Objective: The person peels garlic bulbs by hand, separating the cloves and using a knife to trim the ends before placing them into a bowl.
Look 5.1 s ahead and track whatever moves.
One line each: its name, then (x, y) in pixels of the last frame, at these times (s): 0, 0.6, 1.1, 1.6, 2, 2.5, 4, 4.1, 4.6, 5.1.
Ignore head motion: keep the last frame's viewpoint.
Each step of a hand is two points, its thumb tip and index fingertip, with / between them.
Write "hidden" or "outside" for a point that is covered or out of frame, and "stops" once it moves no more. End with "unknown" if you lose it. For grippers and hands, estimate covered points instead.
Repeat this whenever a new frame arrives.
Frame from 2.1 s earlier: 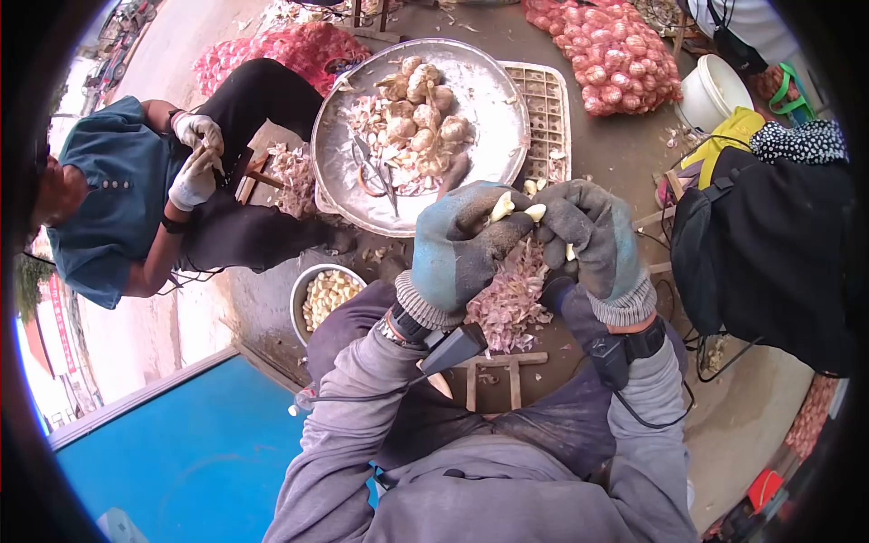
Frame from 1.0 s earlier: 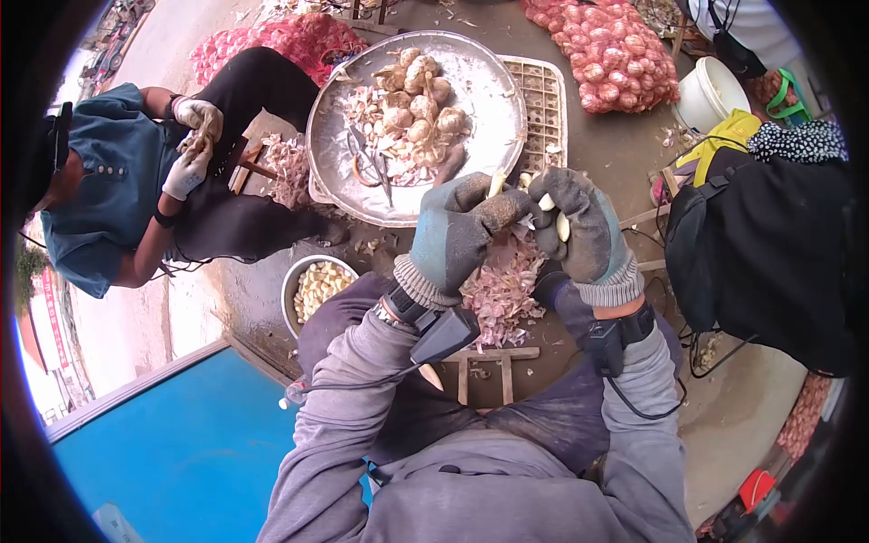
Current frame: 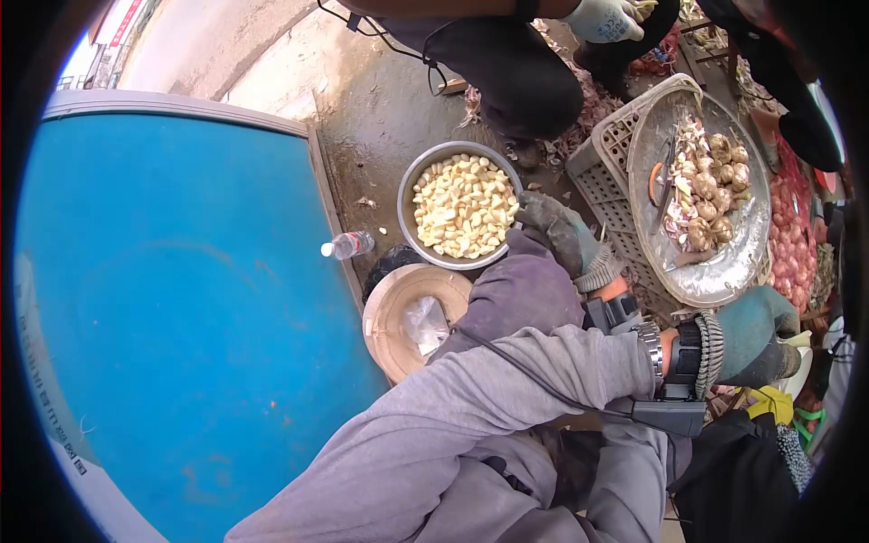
partly peeled garlic bulb with stem: (796, 341) (778, 295) (769, 339) (759, 368) (753, 377) (749, 377) (746, 359) stops
left hand: (785, 362)/(778, 351) (784, 291)/(796, 268) (777, 338)/(790, 323) (749, 387)/(770, 365) (741, 395)/(763, 375) (737, 391)/(753, 376) (742, 371)/(750, 361) (741, 366)/(750, 356) (745, 374)/(756, 366) (739, 374)/(750, 364)
right hand: (582, 230)/(566, 222) (680, 330)/(670, 305) (766, 354)/(767, 330) (771, 395)/(774, 376) (763, 386)/(755, 373) (763, 395)/(752, 374) (766, 384)/(758, 358) (765, 381)/(758, 358) (760, 380)/(748, 358) (751, 386)/(749, 357)

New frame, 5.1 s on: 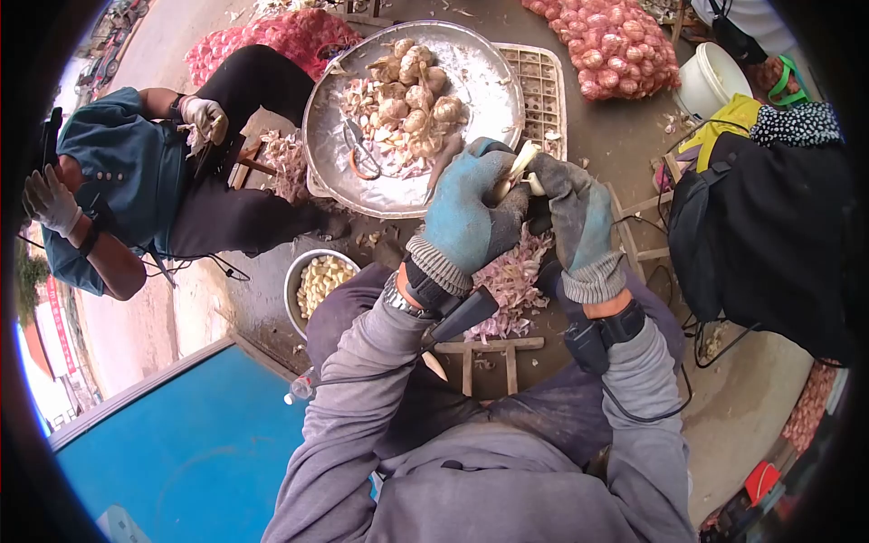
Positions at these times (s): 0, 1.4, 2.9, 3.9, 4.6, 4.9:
partly peeled garlic bulb with stem: (515, 174) (538, 184) (502, 172) (533, 191) (522, 186) (534, 184)
handful of peeled garlic cloves: (535, 183) hidden hidden hidden hidden (562, 170)
left hand: (525, 193)/(523, 168) (519, 207)/(527, 183) (521, 197)/(512, 158) (538, 215)/(532, 177) (524, 214)/(525, 172) (540, 211)/(538, 164)
right hand: (586, 170)/(538, 159) (568, 176)/(537, 158) (535, 167)/(527, 166) (564, 167)/(543, 180) (553, 176)/(529, 170) (585, 157)/(556, 159)

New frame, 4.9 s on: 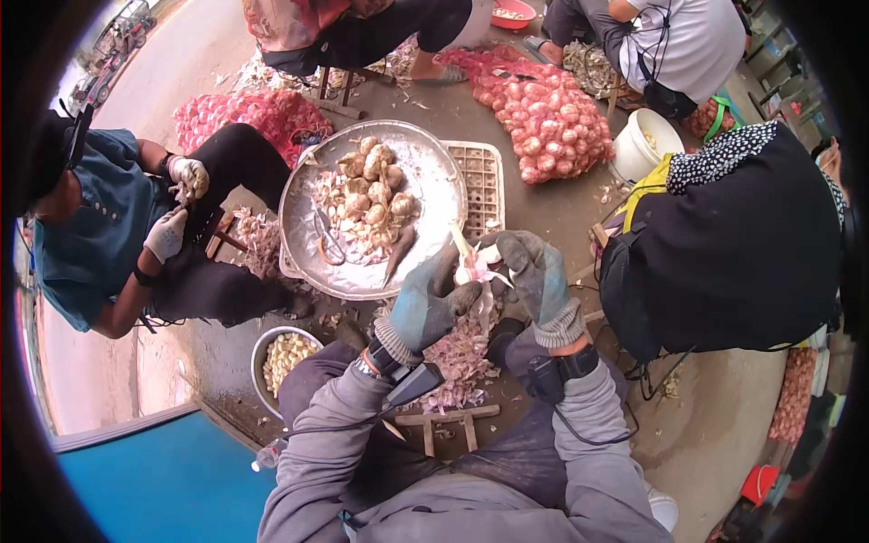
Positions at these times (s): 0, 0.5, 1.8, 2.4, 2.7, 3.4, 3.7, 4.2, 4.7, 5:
partly peeled garlic bulb with stem: (470, 266) (444, 257) (450, 264) (443, 262) (430, 257) (452, 265) (454, 264) (447, 266) (405, 252) (425, 254)
handful of peeled garlic cloves: (490, 254) (506, 259) hidden (498, 275) (501, 281) (518, 271) (481, 270) (471, 264) (493, 273) (398, 307)
left hand: (475, 287)/(473, 251) (450, 261)/(458, 239) (465, 270)/(463, 254) (466, 269)/(461, 259) (449, 260)/(450, 246) (473, 277)/(473, 266) (466, 275)/(462, 267) (466, 275)/(463, 267) (422, 254)/(432, 245) (441, 270)/(437, 251)
right hand: (507, 243)/(486, 246) (517, 237)/(495, 243) (475, 262)/(469, 253) (477, 260)/(469, 253) (479, 272)/(472, 269) (487, 266)/(484, 253) (494, 258)/(482, 256) (475, 266)/(463, 255) (500, 242)/(468, 245) (431, 280)/(409, 279)

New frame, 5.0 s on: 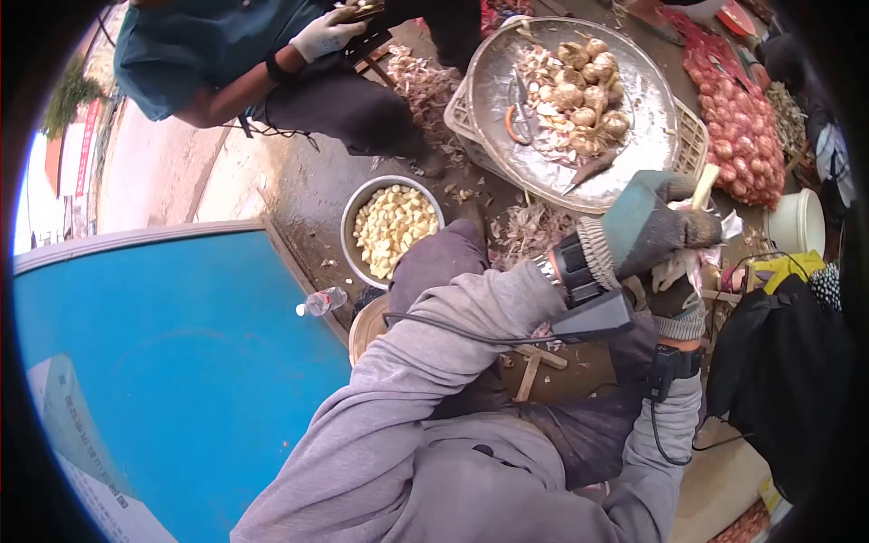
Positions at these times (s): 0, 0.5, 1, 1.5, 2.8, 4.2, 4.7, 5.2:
partly peeled garlic bulb with stem: (698, 210) (687, 168) (701, 172) (659, 182) (709, 230) (654, 183) (693, 224) (726, 265)
handful of peeled garlic cloves: (609, 235) (442, 206) hidden hidden hidden hidden hidden hidden
left hand: (714, 242)/(703, 214) (685, 203)/(685, 192) (686, 209)/(688, 190) (667, 199)/(667, 185) (686, 256)/(696, 234) (624, 192)/(622, 161) (677, 249)/(677, 218) (696, 284)/(704, 253)
right hand: (641, 225)/(616, 208) (409, 199)/(400, 197) (428, 211)/(423, 205) (748, 213)/(722, 187) (732, 251)/(723, 240) (689, 239)/(684, 241) (711, 273)/(713, 269) (738, 301)/(737, 291)

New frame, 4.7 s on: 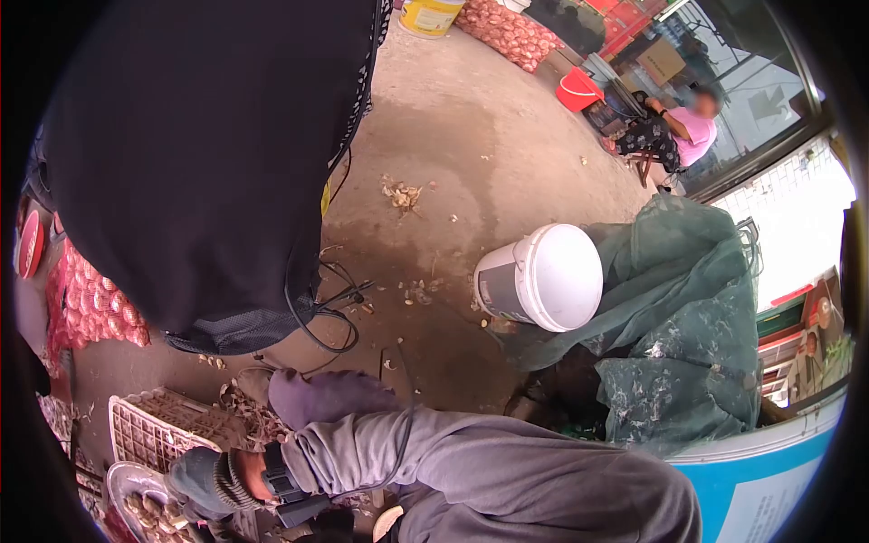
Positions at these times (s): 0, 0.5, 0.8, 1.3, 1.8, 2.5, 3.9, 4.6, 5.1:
partly peeled garlic bulb with stem: (187, 525) (181, 501) (185, 524) outside outside outside outside outside outside
left hand: (205, 490)/(186, 478) (212, 504)/(189, 493) (211, 521)/(178, 505) outside outside outside outside outside outside/(197, 526)
right hand: (197, 508)/(191, 490) (191, 507)/(183, 479) (191, 526)/(192, 515) outside outside outside outside outside (185, 534)/(192, 541)

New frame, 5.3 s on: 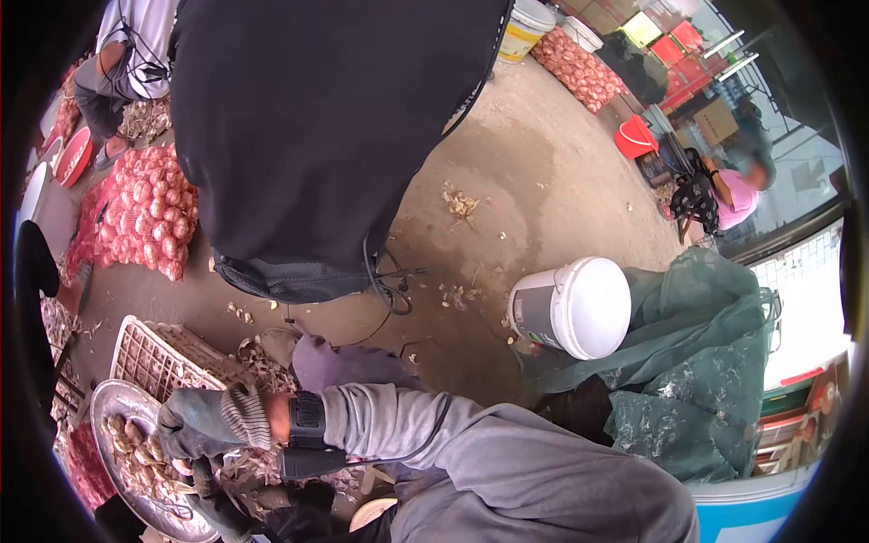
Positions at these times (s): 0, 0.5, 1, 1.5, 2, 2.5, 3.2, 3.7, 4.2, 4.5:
single pinkish garlic clove: (182, 466) hidden hidden hidden hidden hidden hidden hidden hidden (183, 437)
left hand: (209, 475)/(195, 450) (195, 469)/(182, 446) (211, 476)/(193, 454) (196, 472)/(202, 458) (204, 476)/(198, 459) (203, 469)/(209, 459) (211, 472)/(204, 457) (215, 475)/(205, 458) (212, 478)/(204, 460) (195, 460)/(190, 447)
right hand: (179, 452)/(182, 459) (183, 447)/(186, 448) (192, 449)/(191, 448) (196, 453)/(187, 450) (197, 452)/(191, 451) (197, 448)/(192, 446) (197, 445)/(196, 446) (198, 444)/(196, 445) (193, 442)/(193, 436) (176, 425)/(181, 422)

